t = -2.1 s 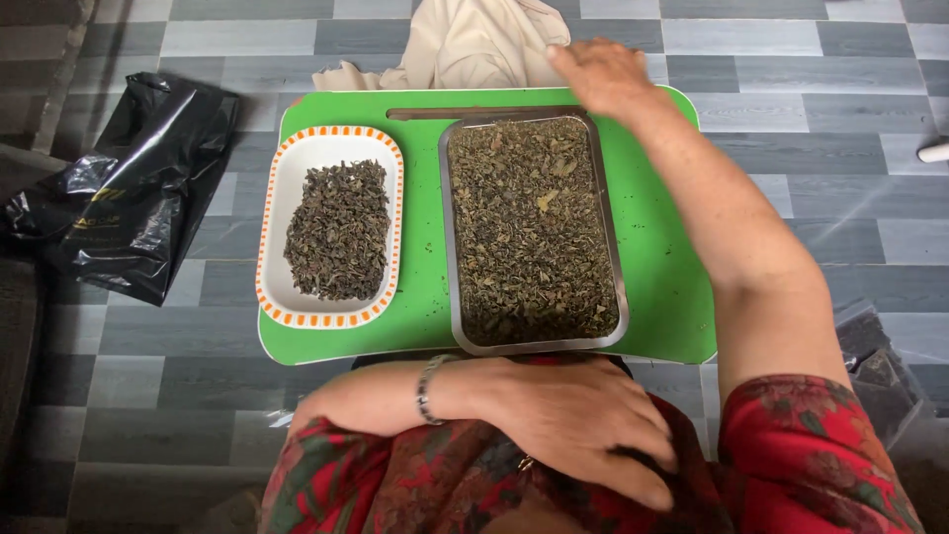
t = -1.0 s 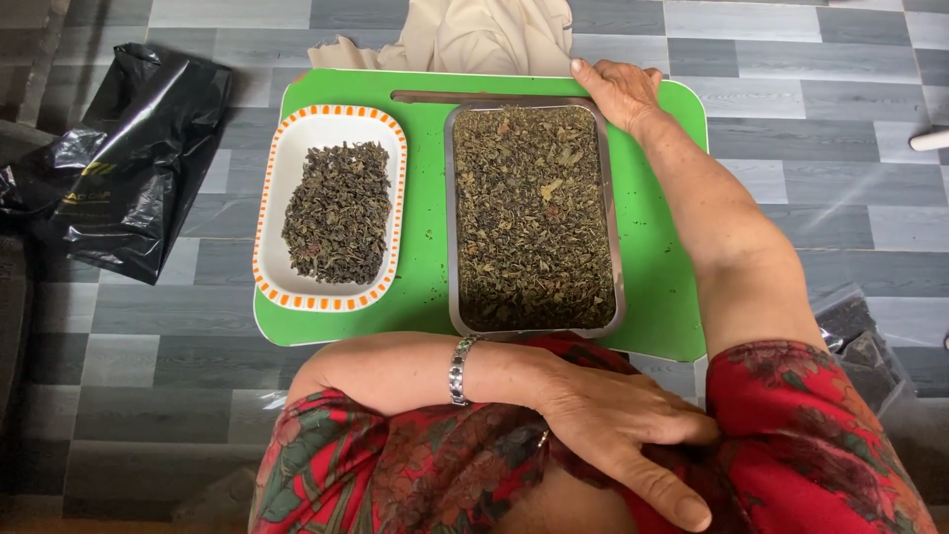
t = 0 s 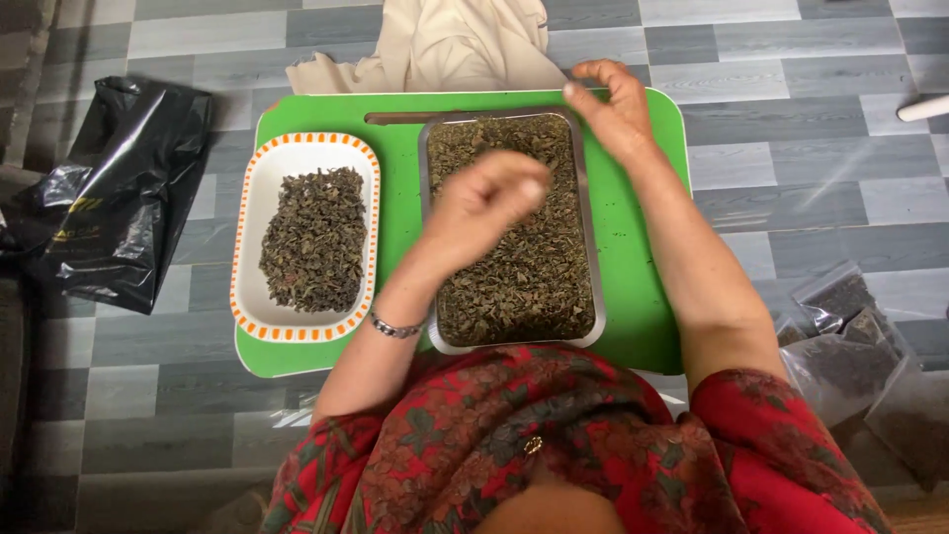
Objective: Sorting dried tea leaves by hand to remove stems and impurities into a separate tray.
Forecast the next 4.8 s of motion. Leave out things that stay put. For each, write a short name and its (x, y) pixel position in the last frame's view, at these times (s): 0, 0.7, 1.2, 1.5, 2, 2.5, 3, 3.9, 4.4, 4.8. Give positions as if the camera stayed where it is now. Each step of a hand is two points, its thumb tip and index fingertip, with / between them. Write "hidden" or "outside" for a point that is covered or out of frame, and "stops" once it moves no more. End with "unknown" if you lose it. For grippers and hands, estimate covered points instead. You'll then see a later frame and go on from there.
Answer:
left hand: (539, 190)/(546, 174) (458, 148)/(461, 145) (474, 161)/(476, 163) (478, 168)/(481, 169) (476, 171)/(480, 170) (486, 191)/(491, 186) (493, 217)/(499, 207) (495, 221)/(494, 214) (487, 178)/(486, 176) (469, 166)/(473, 170)
right hand: (567, 90)/(571, 74) (483, 209)/(483, 211) (489, 222)/(489, 220) (497, 216)/(495, 214) (496, 208)/(494, 213) (509, 183)/(502, 191) (517, 184)/(507, 190) (527, 200)/(519, 203) (521, 211)/(513, 206) (517, 210)/(517, 211)

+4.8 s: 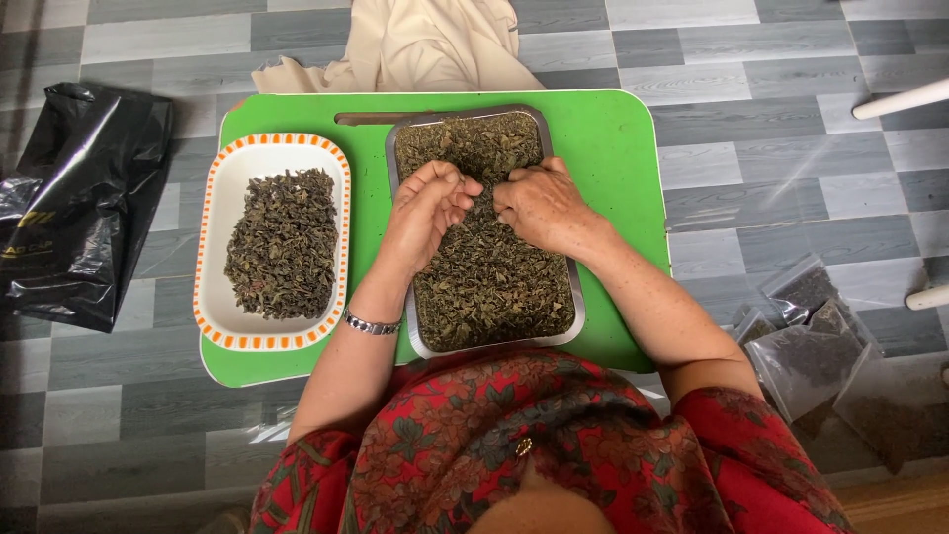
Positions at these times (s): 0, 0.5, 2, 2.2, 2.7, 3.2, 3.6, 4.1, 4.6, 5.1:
small bunch of dried tea leaves and stems: hidden (491, 196) hidden hidden (508, 187) (522, 178) (521, 181) (523, 180) (519, 181) (515, 183)
left hand: (455, 175)/(458, 180) (436, 167)/(440, 170) (448, 169)/(455, 166) (446, 169)/(453, 166) (443, 164)/(450, 162) (489, 221)/(492, 214) (492, 229)/(491, 225) (484, 192)/(484, 201) (444, 164)/(454, 173) (448, 171)/(457, 162)
right hand: (503, 218)/(504, 219) (490, 192)/(490, 191) (494, 212)/(474, 212) (493, 208)/(480, 208) (504, 172)/(493, 179) (525, 145)/(500, 161) (518, 150)/(500, 170) (514, 151)/(503, 166) (484, 213)/(478, 218) (484, 223)/(485, 230)

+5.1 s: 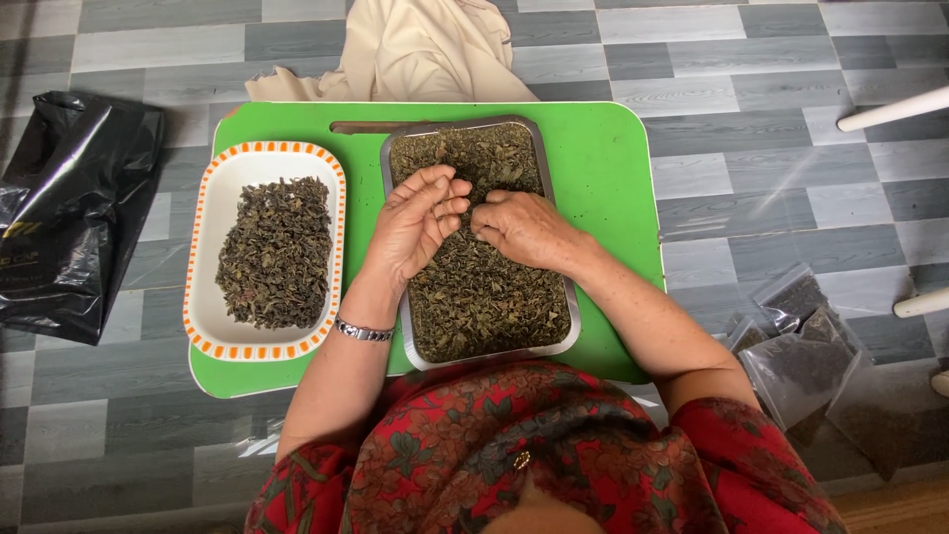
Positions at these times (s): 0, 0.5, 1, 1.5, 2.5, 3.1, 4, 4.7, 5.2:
left hand: (443, 181)/(452, 172) (437, 176)/(445, 169) (466, 199)/(469, 197) (450, 210)/(470, 208) (458, 210)/(453, 217) (436, 176)/(442, 182) (456, 195)/(455, 186) (465, 199)/(465, 191) (478, 206)/(477, 198)
right hand: (479, 232)/(480, 239) (504, 181)/(496, 180) (512, 154)/(507, 174) (512, 152)/(505, 175) (498, 227)/(492, 231) (500, 219)/(503, 231) (508, 178)/(501, 193) (507, 248)/(497, 241) (503, 252)/(501, 248)

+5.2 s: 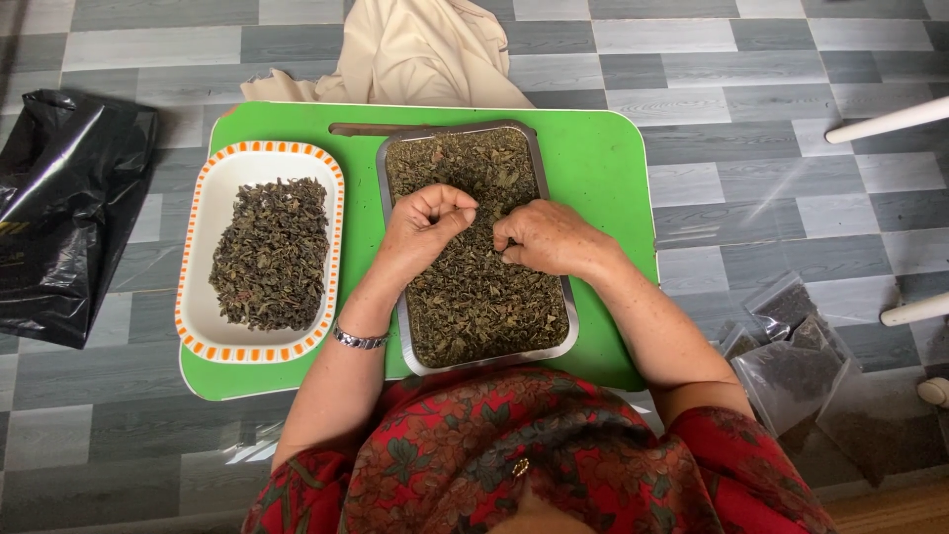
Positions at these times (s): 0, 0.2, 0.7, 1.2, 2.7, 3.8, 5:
left hand: (477, 212)/(477, 203) (477, 217)/(477, 208) (478, 221)/(479, 213) (477, 220)/(479, 209) (476, 218)/(475, 213) (470, 203)/(472, 211) (449, 222)/(452, 215)
right hand: (502, 258)/(499, 254) (499, 247)/(502, 252) (500, 210)/(497, 220) (497, 199)/(496, 210) (475, 209)/(483, 207) (483, 210)/(474, 191) (471, 236)/(466, 235)

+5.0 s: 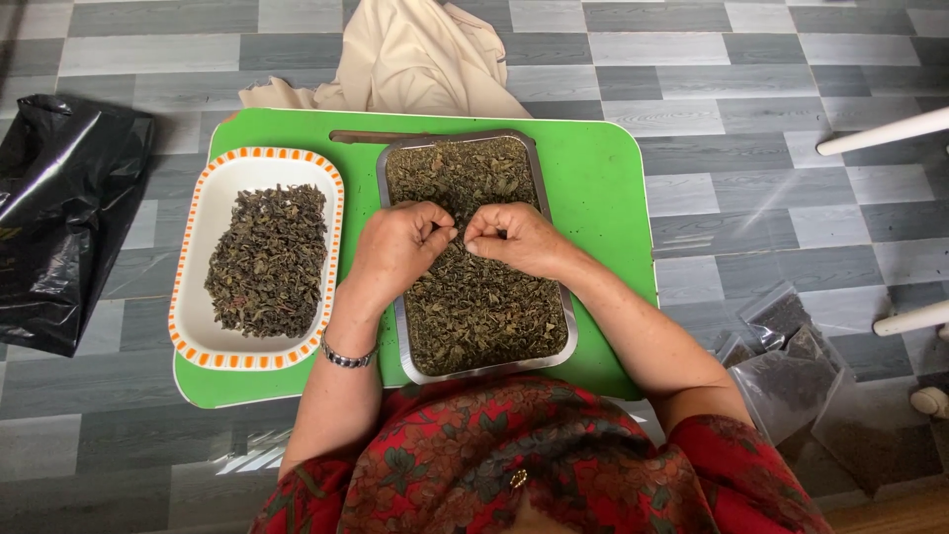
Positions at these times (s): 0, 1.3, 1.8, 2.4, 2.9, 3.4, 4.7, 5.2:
left hand: (447, 232)/(450, 225) (429, 266)/(440, 264) (415, 219)/(425, 220) (428, 234)/(431, 226) (434, 265)/(439, 257) (437, 268)/(440, 261) (413, 233)/(426, 238) (427, 239)/(439, 231)
right hand: (469, 246)/(463, 244) (467, 249)/(463, 246) (457, 267)/(453, 265) (452, 271)/(465, 274) (455, 257)/(463, 266) (463, 227)/(460, 231) (478, 229)/(462, 227) (453, 265)/(448, 264)

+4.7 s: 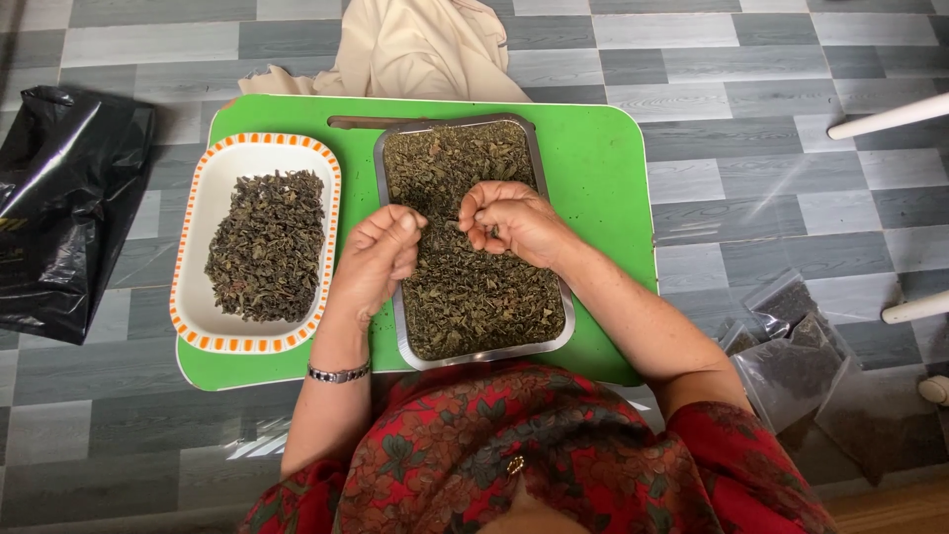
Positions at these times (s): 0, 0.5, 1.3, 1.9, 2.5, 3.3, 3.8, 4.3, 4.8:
left hand: (411, 219)/(424, 225) (425, 225)/(437, 218) (430, 261)/(439, 257) (418, 232)/(426, 231) (430, 244)/(439, 230) (454, 260)/(446, 249) (448, 251)/(449, 246) (422, 226)/(433, 223) (439, 227)/(448, 229)
right hand: (477, 215)/(460, 213) (452, 252)/(447, 252) (459, 251)/(451, 254) (463, 255)/(455, 260) (465, 251)/(460, 256) (479, 196)/(474, 198) (477, 208)/(469, 205) (472, 200)/(473, 216) (499, 264)/(490, 258)

